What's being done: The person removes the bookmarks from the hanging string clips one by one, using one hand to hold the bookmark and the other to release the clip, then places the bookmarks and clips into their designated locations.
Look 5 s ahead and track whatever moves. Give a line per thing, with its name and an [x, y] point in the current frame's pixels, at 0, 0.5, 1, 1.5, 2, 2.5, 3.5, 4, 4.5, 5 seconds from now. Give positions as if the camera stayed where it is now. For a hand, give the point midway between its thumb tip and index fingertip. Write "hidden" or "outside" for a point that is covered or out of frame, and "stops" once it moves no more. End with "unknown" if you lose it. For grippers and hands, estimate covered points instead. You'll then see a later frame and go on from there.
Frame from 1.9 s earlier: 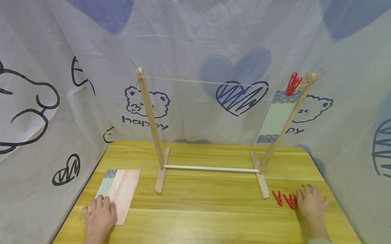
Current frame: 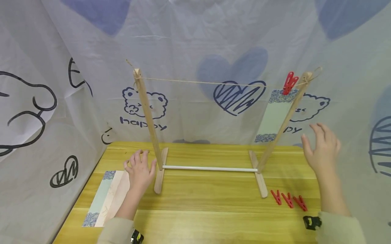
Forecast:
left hand: [153, 154] [168, 146] [181, 139] [193, 135] [209, 133] [221, 132] [244, 132] [250, 132] [254, 133] [254, 134]
right hand: [300, 129] [305, 116] [308, 109] [305, 101] [304, 93] [303, 86] [292, 77] [286, 77] stops

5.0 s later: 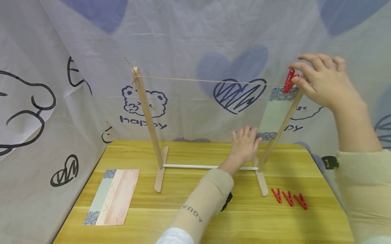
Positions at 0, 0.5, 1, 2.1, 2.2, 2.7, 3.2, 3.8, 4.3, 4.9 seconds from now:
pale green bookmark with blue patterned ends: [275, 115] [275, 115] [278, 117] [277, 118] [277, 118] [274, 118] [273, 118] [272, 117] [270, 117] [263, 119]
red plastic clothespin: [290, 81] [290, 82] [290, 82] [290, 83] [289, 83] [292, 81] [295, 78] [297, 74] [302, 72] [311, 74]
left hand: [255, 132] [254, 133] [258, 135] [254, 137] [253, 137] [252, 136] [251, 136] [250, 136] [249, 136] [243, 137]
right hand: [286, 73] [286, 74] [285, 74] [285, 76] [285, 76] [288, 75] [291, 73] [294, 69] [299, 67] [308, 69]

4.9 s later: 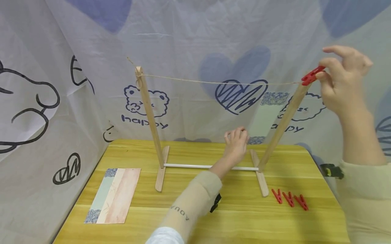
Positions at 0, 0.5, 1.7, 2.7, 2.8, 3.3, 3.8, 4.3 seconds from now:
pale green bookmark with blue patterned ends: [265, 120] [259, 121] [238, 123] [225, 129] [223, 131] [212, 135] [207, 138] [202, 140]
red plastic clothespin: [312, 76] [316, 81] [323, 97] [315, 111] [316, 112] [318, 118] [317, 122] [318, 128]
left hand: [244, 137] [238, 138] [222, 139] [211, 145] [209, 146] [200, 150] [195, 152] [192, 155]
right hand: [310, 70] [314, 77] [321, 95] [312, 109] [311, 110] [313, 117] [313, 121] [314, 127]

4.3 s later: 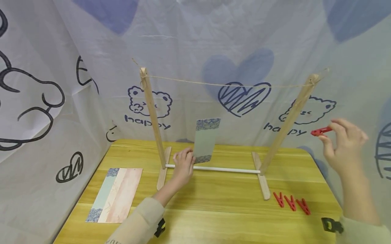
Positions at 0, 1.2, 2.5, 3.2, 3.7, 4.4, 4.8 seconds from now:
pale green bookmark with blue patterned ends: [205, 142] [188, 148] [170, 158] [158, 163] [151, 167] [140, 173] [135, 177]
red plastic clothespin: [321, 131] [323, 148] [321, 167] [320, 177] [320, 183] [320, 192] [322, 197]
left hand: [194, 156] [180, 162] [165, 172] [154, 178] [147, 183] [135, 190] [129, 193]
right hand: [317, 130] [318, 147] [314, 161] [312, 171] [311, 177] [311, 185] [312, 190]

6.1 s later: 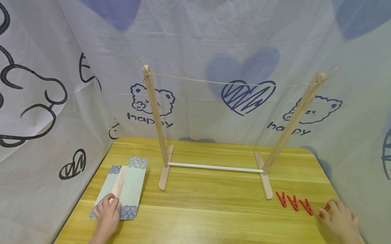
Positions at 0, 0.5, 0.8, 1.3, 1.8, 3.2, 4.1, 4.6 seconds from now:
right hand: [314, 203] [313, 205] [313, 203] [310, 201] [308, 197] stops

